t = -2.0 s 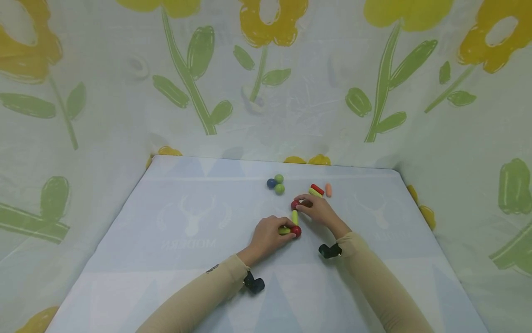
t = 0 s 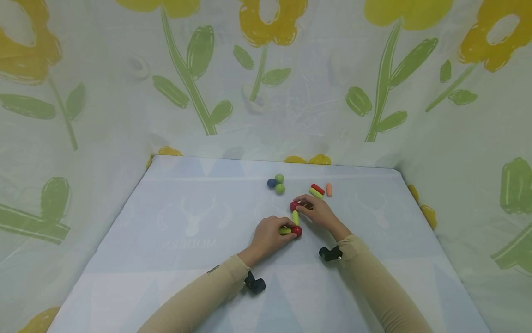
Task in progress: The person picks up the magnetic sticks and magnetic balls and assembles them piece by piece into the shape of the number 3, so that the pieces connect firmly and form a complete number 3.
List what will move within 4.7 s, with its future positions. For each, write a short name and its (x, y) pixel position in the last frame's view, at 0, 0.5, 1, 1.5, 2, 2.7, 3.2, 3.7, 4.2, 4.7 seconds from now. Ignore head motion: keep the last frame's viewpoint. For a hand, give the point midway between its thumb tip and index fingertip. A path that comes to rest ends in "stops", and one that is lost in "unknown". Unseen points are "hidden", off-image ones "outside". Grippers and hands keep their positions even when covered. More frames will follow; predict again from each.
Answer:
yellow-green magnetic stick: (316, 193) (316, 193) (315, 193) (314, 192) (312, 197) (309, 203) (309, 201) (305, 195) (299, 193) (296, 194)
right hand: (294, 206) (295, 204) (308, 196) (315, 193) (311, 198) (308, 205) (308, 202) (305, 196) (299, 192) (296, 193)

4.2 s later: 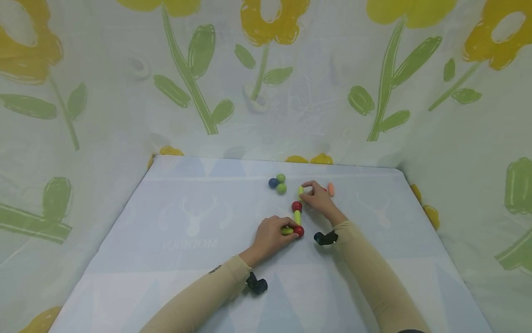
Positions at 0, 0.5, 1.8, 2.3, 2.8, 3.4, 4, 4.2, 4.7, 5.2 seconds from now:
right hand: (300, 191) (297, 192) (296, 193) (297, 192) (296, 187) (285, 186) (280, 189) (280, 190) (282, 190) (289, 185)

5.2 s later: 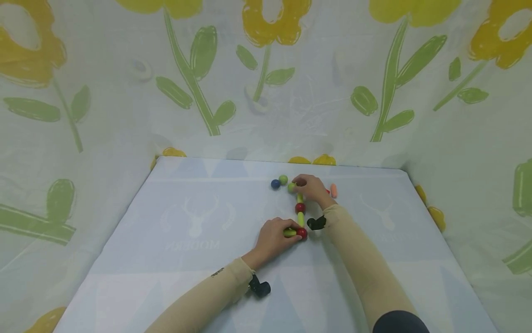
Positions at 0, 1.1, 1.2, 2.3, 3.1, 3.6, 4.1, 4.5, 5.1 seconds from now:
right hand: (291, 187) (300, 185) (300, 185) (300, 185) (311, 182) (320, 187) (322, 192) (322, 194) (321, 199)

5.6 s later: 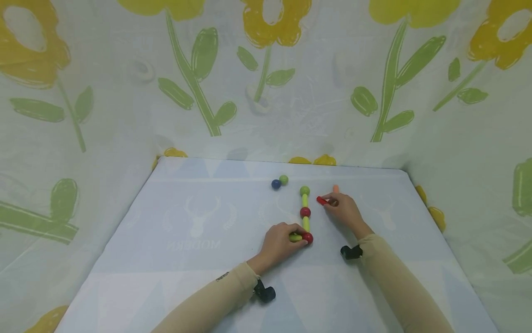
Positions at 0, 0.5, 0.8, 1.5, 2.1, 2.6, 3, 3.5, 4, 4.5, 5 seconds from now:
red magnetic stick: (322, 201) (323, 203) (324, 203) (321, 194) (308, 188) (299, 187) (295, 189) stops
right hand: (323, 203) (325, 205) (325, 205) (323, 196) (308, 190) (299, 189) (295, 192) (295, 194) (295, 195) (297, 193) (303, 192)

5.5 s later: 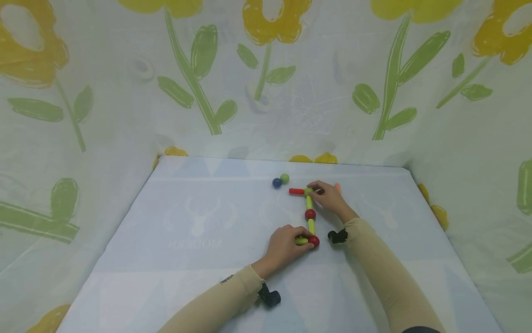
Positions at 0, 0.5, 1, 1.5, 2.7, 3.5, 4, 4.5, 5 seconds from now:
left hand: (312, 242) (312, 243) (310, 237) (288, 220) (271, 195) (272, 185) (275, 182) (277, 184) (278, 188)

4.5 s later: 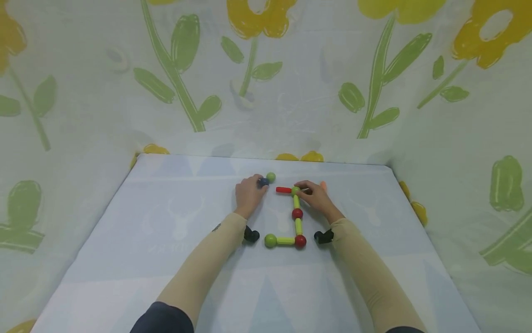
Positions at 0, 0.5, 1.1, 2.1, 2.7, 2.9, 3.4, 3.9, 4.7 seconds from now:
right hand: (294, 190) (294, 190) (294, 190) (294, 190) (294, 190) (294, 190) (297, 189) (306, 189) (325, 187)

